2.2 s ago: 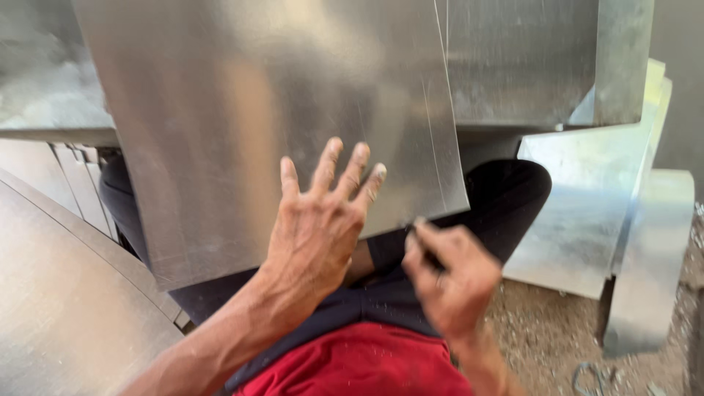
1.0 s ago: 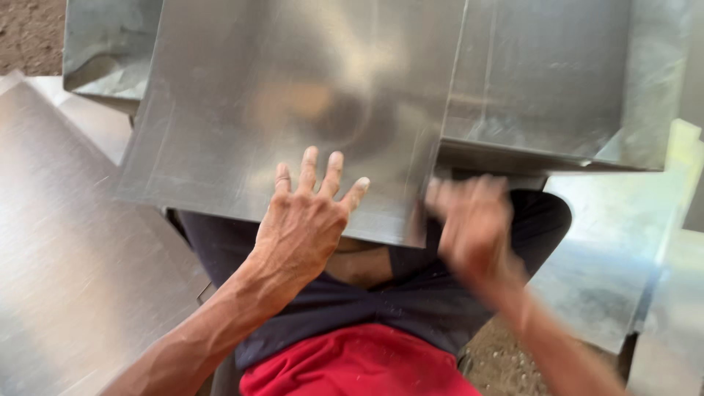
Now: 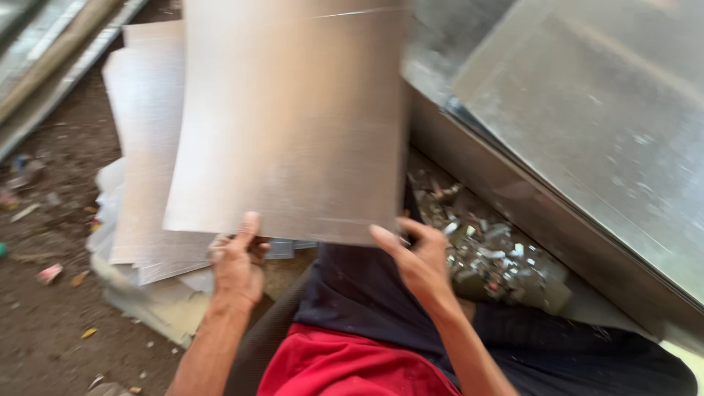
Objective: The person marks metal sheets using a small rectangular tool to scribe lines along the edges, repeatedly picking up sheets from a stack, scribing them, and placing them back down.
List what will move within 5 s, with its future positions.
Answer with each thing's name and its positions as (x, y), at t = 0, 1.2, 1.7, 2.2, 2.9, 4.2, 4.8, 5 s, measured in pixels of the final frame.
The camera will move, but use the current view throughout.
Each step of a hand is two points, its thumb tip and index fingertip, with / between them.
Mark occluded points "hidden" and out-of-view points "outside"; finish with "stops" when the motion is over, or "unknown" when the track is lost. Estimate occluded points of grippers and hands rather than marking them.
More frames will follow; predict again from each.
small dark rectangular scribing tool: (405, 235) (561, 371) (692, 363) (644, 326) (624, 348) (647, 289) outside (653, 346)
shiny rectangular metal sheet: (292, 99) (293, 152) stops
shiny rectangular metal sheet: (600, 132) outside (547, 141) (538, 124) (560, 145) (544, 114) (561, 156) (560, 152)
left hand: (250, 214)/(245, 227) (535, 255)/(609, 243) (502, 301)/(610, 301) (530, 267)/(604, 277) (561, 292)/(649, 292) (518, 256)/(592, 263) (449, 219)/(519, 242) (481, 284)/(558, 249)
right hand: (378, 235)/(385, 245) (565, 367)/(548, 343) (692, 374)/outside (667, 341)/(652, 325) (626, 339)/(639, 339) (651, 303)/(659, 296) outside/(659, 393) (649, 348)/(667, 331)

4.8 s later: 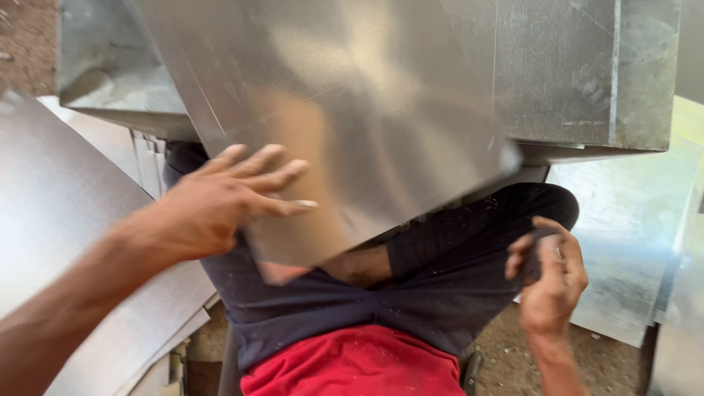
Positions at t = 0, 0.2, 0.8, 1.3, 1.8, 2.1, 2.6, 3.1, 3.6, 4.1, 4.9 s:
small dark rectangular scribing tool: (536, 253) (493, 198) (482, 204) (473, 208) (528, 230) (476, 225) (446, 182) (387, 273) (557, 197) (461, 175) (433, 218)
shiny rectangular metal sheet: (319, 88) (310, 87) (312, 88) (328, 100) (322, 99) (322, 104) (264, 86) (284, 81) (281, 75) (268, 88) (307, 83)
left hand: (267, 209)/(331, 190) (325, 247)/(365, 174) (323, 238)/(361, 185) (356, 211)/(391, 170) (355, 206)/(392, 172) (353, 208)/(398, 169) (272, 188)/(334, 160) (300, 211)/(341, 173) (356, 228)/(396, 156) (355, 216)/(403, 176) (395, 203)/(441, 159)
right hand: (542, 243)/(532, 225) (491, 202)/(496, 179) (426, 272)/(410, 270) (465, 210)/(468, 197) (535, 226)/(523, 215) (467, 225)/(473, 214) (454, 193)/(456, 180) (399, 266)/(388, 258) (553, 199)/(558, 179) (480, 183)/(462, 178) (460, 213)/(469, 205)

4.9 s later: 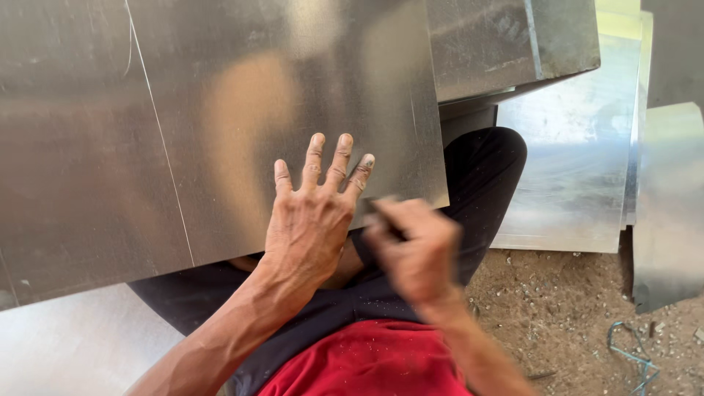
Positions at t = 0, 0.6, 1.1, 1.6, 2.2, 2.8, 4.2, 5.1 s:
small dark rectangular scribing tool: (381, 217) (458, 218) (444, 172) (374, 263) (423, 173) (387, 311) (409, 235) (374, 145)
shiny rectangular metal sheet: (198, 116) (188, 137) (129, 116) (122, 127) (152, 167) (193, 144) (211, 137) (158, 142)
left hand: (340, 210)/(372, 152) (338, 213)/(371, 155) (249, 211)/(313, 165) (292, 221)/(325, 166) (298, 276)/(304, 189) (298, 250)/(320, 191) (315, 232)/(337, 173) (246, 241)/(291, 188)
right hand: (406, 204)/(414, 192) (438, 213)/(444, 200) (450, 182)/(451, 168) (368, 256)/(356, 253) (427, 179)/(426, 161) (402, 299)/(388, 300) (403, 232)/(408, 218) (384, 154)/(382, 145)

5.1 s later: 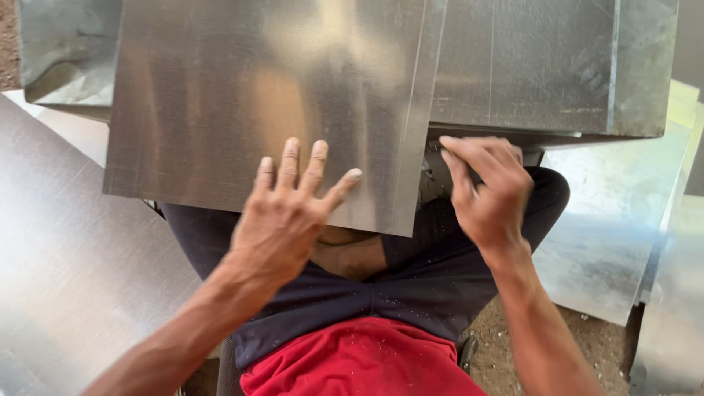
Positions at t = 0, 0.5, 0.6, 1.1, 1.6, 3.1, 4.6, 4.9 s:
small dark rectangular scribing tool: (442, 146) (423, 165) (411, 244) (427, 223) (228, 252) (338, 236) (435, 294) (520, 222)
shiny rectangular metal sheet: (280, 82) (274, 81) (269, 73) (285, 45) (68, 180) (64, 255) stops
metal sheet with a white smudge: (526, 61) (526, 61) (526, 61) (526, 61) (526, 61) (366, 20) (275, 69) (305, 79)
left hand: (300, 203)/(356, 165) (316, 214)/(358, 166) (315, 209)/(355, 162) (267, 204)/(287, 208) (88, 336)/(99, 345) (247, 40)/outside (395, 200)/(452, 157) (393, 192)/(469, 151)
right hand: (448, 157)/(450, 148) (433, 168)/(419, 167) (417, 249)/(407, 244) (417, 225)/(413, 227) (208, 269)/(218, 264) (327, 240)/(319, 233) (450, 281)/(432, 277) (518, 218)/(524, 210)

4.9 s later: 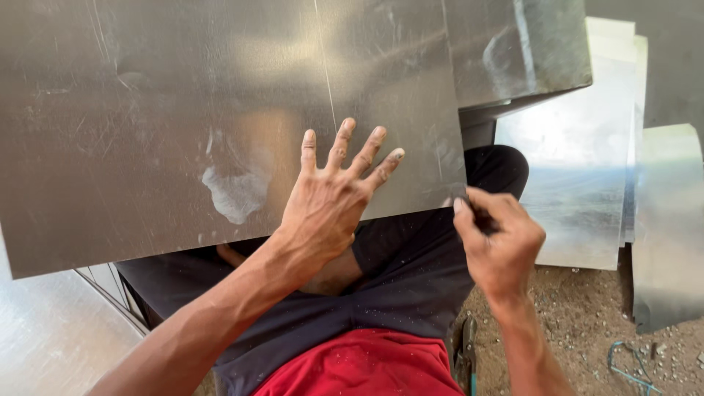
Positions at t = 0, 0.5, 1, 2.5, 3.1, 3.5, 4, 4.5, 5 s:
small dark rectangular scribing tool: (471, 207) (532, 193) (430, 228) (425, 179) (375, 304) (417, 191) (479, 203) (388, 232) (349, 140)
metal sheet with a white smudge: (220, 116) (226, 114) (220, 121) (249, 102) (236, 109) (259, 113) (247, 125) (236, 119) (205, 104)
left hand: (339, 206)/(402, 149) (341, 215)/(394, 156) (344, 215)/(393, 153) (283, 241)/(326, 178) (280, 244)/(310, 184) (305, 234)/(332, 170) (300, 234)/(330, 174) (281, 231)/(317, 174) (252, 238)/(278, 185)
right hand: (468, 203)/(472, 193) (518, 176)/(519, 170) (412, 211)/(418, 208) (429, 190)/(429, 174) (389, 291)/(375, 291) (404, 189)/(406, 179) (488, 205)/(477, 192) (377, 224)/(382, 222) (363, 140)/(354, 135)

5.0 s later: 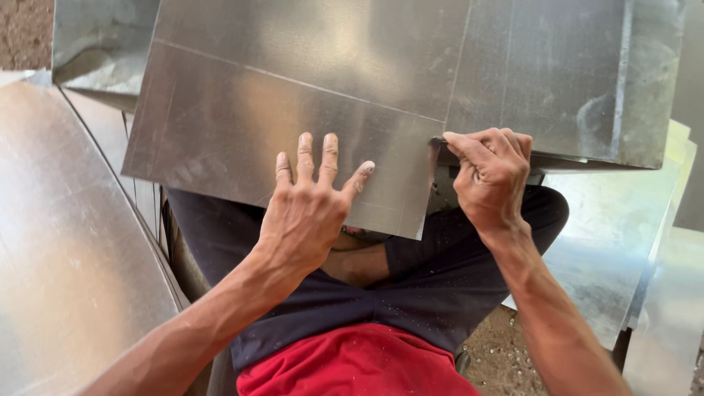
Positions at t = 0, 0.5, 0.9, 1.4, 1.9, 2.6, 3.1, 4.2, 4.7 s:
small dark rectangular scribing tool: (442, 144) (527, 254) (483, 159) (411, 318) (440, 220) (504, 237) (497, 219) (477, 182) (408, 319)
metal sheet with a white smudge: (308, 72) (294, 57) (244, 76) (266, 96) (299, 98) (295, 105) (274, 75) (319, 95) (340, 101)
left hand: (323, 204)/(365, 164) (147, 184)/(243, 166) (341, 207)/(398, 164) (363, 218)/(413, 173) (388, 220)/(438, 162) (396, 205)/(438, 160) (320, 191)/(386, 160) (329, 243)/(376, 181) (358, 237)/(400, 179)
right hand: (455, 148)/(449, 140) (530, 248)/(526, 237) (490, 177)/(496, 162) (429, 309)/(416, 305) (433, 215)/(439, 203) (494, 234)/(499, 225) (499, 221)/(507, 207) (479, 194)/(482, 180) (426, 313)/(404, 308)

